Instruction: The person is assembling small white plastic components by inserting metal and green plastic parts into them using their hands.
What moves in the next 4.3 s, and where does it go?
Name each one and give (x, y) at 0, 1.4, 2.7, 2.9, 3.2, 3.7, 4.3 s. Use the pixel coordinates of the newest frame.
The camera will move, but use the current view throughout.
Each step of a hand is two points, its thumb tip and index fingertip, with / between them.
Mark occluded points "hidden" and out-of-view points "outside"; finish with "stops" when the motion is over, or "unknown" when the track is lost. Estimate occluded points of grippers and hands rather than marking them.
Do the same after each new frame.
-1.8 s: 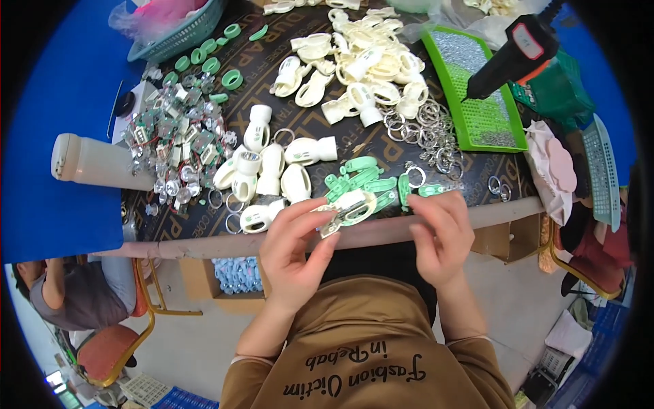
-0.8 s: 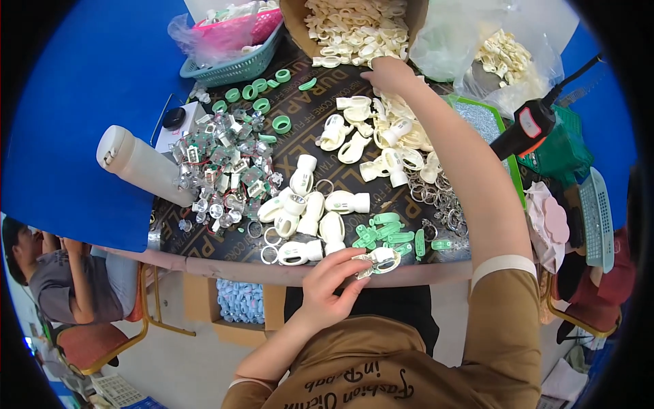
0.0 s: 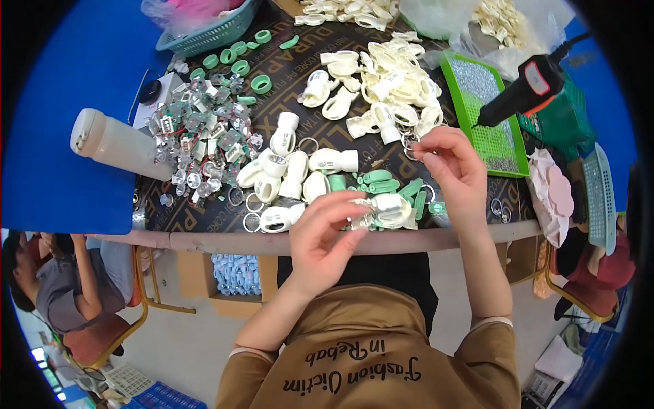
white flashlight body with LED module: (384, 212) (370, 204) (391, 228) (390, 228) (390, 228) (383, 236) (359, 260)
white plastic cover half: hidden (467, 231) (392, 223) (392, 223) (391, 223) (383, 233) (361, 257)
left hand: (361, 230)/(363, 207) (349, 226)/(343, 202) (379, 252)/(361, 207) (378, 249)/(368, 210) (373, 246)/(370, 212) (377, 255)/(362, 219) (360, 270)/(377, 243)
right hand: (428, 159)/(426, 146) (474, 241)/(480, 227) (419, 230)/(418, 212) (417, 231)/(418, 213) (416, 229)/(413, 212) (399, 239)/(385, 214) (421, 232)/(413, 218)

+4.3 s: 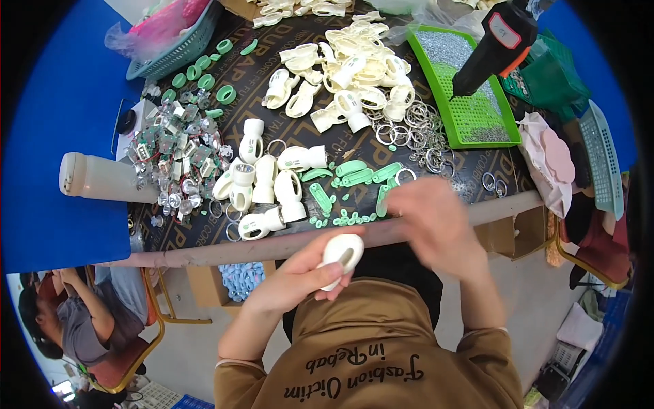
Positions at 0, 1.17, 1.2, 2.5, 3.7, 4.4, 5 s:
white flashlight body with LED module: (340, 257) (338, 224) (338, 224) (327, 262) (337, 256) (338, 256) (369, 248)
white plastic cover half: (342, 254) (338, 223) (337, 223) (328, 264) (338, 262) (338, 258) (370, 254)
metal key ring: hidden (391, 219) (390, 219) (359, 243) (394, 252) (363, 246) hidden
left hand: (340, 267)/(359, 236) (367, 236)/(356, 206) (366, 236)/(356, 207) (304, 262)/(342, 230) (339, 273)/(332, 228) (332, 262)/(343, 232) (359, 270)/(353, 222)
right hand: (404, 220)/(391, 207) (406, 230)/(404, 218) (403, 234)/(402, 220) (371, 246)/(372, 233) (377, 255)/(372, 247) (372, 256)/(371, 237) (381, 268)/(380, 226)

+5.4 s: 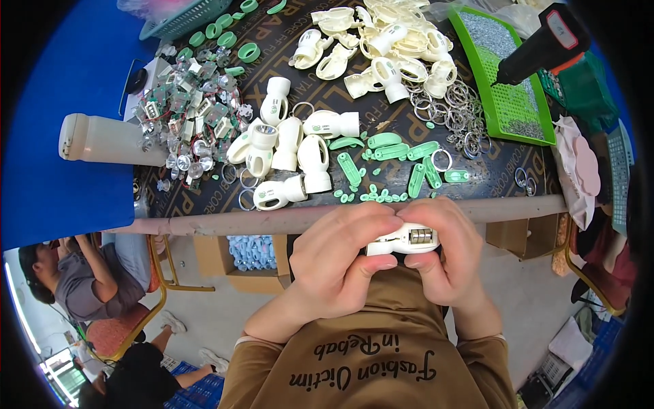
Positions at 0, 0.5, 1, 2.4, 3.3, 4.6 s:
white flashlight body with LED module: (403, 239) (404, 254) (392, 250) (407, 247) (394, 218) (323, 217)
white plastic cover half: (403, 246) (404, 254) (392, 250) (407, 253) (394, 221) (323, 217)
left hand: (391, 250)/(392, 218) (391, 280)/(399, 222) (369, 255)/(389, 221) (400, 258)/(401, 222) (407, 251)/(400, 197) (323, 236)/(312, 198)
right hand: (401, 253)/(406, 214) (401, 277)/(411, 235) (390, 266)/(401, 238) (406, 260)/(411, 225) (414, 233)/(395, 201) (395, 243)/(392, 203)

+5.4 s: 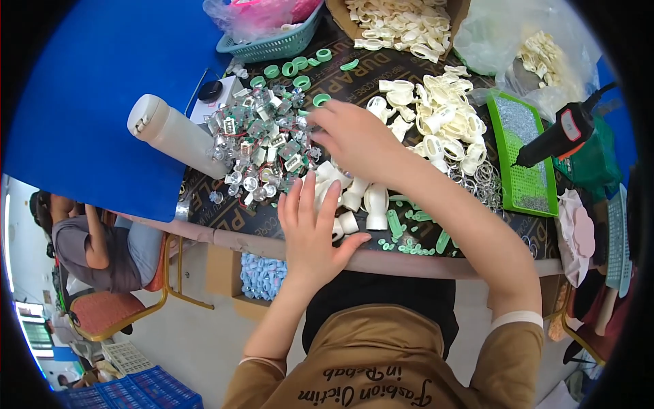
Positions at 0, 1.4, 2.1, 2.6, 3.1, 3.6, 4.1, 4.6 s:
pile of LED battery modules: (264, 141) (298, 95) (405, 82) (419, 102) stops
bunch of assembled white flashlights: (345, 194) (345, 194) (345, 194) (345, 194) (345, 194) (345, 194) (357, 179) (307, 134)
LED battery module: hidden hidden (217, 149) (217, 149) (272, 116) (339, 104) stops
LED battery module: hidden hidden (223, 180) (233, 173) (362, 121) stops
left hand: (367, 234)/(339, 184) (245, 69)/(254, 73) (417, 57)/(406, 50) (237, 173)/(236, 155) (325, 135)/(304, 114) (245, 171)/(245, 165) (375, 209)/(376, 161) (315, 166)/(312, 132)
right hand: (320, 142)/(319, 127) (303, 149)/(287, 126) (396, 136)/(394, 117) (493, 225)/(490, 214) (491, 249)/(489, 244) (489, 248)/(487, 242) stops

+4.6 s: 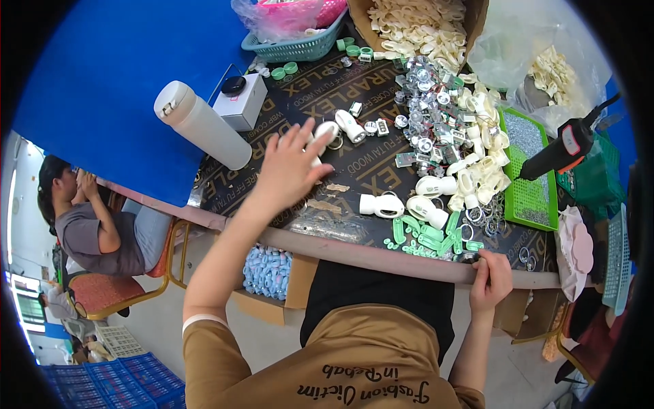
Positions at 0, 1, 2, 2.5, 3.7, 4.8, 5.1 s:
bunch of assembled white flashlights: (322, 136) (271, 115) (281, 120) stops
assembled white flashlight: (426, 211) (426, 211) (426, 209) (426, 233) (287, 155) stops
assembled white flashlight: (435, 186) (435, 186) (435, 186) (435, 186) (350, 189) hidden hidden
white plastic shell half: hidden hidden hidden hidden hidden (475, 211) (409, 283)
left hand: (328, 166)/(328, 134) (317, 127)/(311, 122) (297, 168)/(294, 141) (415, 251)/(430, 206) (352, 202)/(356, 172) (414, 239)/(424, 236) (404, 261)/(418, 260)
right hand: (487, 258)/(483, 252) (482, 259)/(480, 250) (442, 228)/(445, 210) (426, 247)/(440, 225) (429, 242)/(436, 217) (494, 209)/(480, 198) (427, 271)/(424, 268)

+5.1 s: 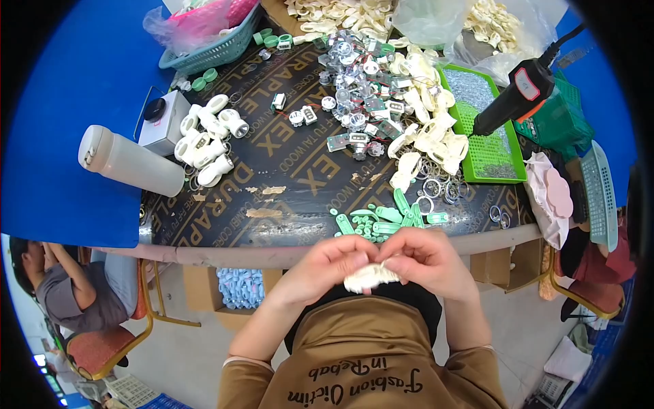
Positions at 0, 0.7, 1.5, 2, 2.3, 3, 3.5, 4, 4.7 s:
white plastic shell half: (371, 276) (350, 245) (317, 217) (329, 217) (344, 225) (348, 249) (348, 249) (359, 250) (372, 263)
LED battery module: (339, 142) (339, 142) (346, 125) (412, 92) (381, 176) (358, 241) (353, 243) (358, 244) (358, 261)
left hand: (359, 255)/(376, 249) (361, 264)/(341, 222) (310, 225)/(304, 185) (330, 230)/(314, 190) (348, 245)/(324, 198) (363, 272)/(334, 229) (362, 268)/(336, 230) (356, 260)/(349, 230) (365, 268)/(372, 238)
right hand: (388, 260)/(383, 258) (371, 223)/(368, 227) (356, 132)/(351, 116) (416, 93)/(407, 79) (396, 156)/(371, 145) (371, 250)/(370, 226) (371, 253)/(364, 236) (370, 257)/(365, 232) (376, 271)/(368, 248)

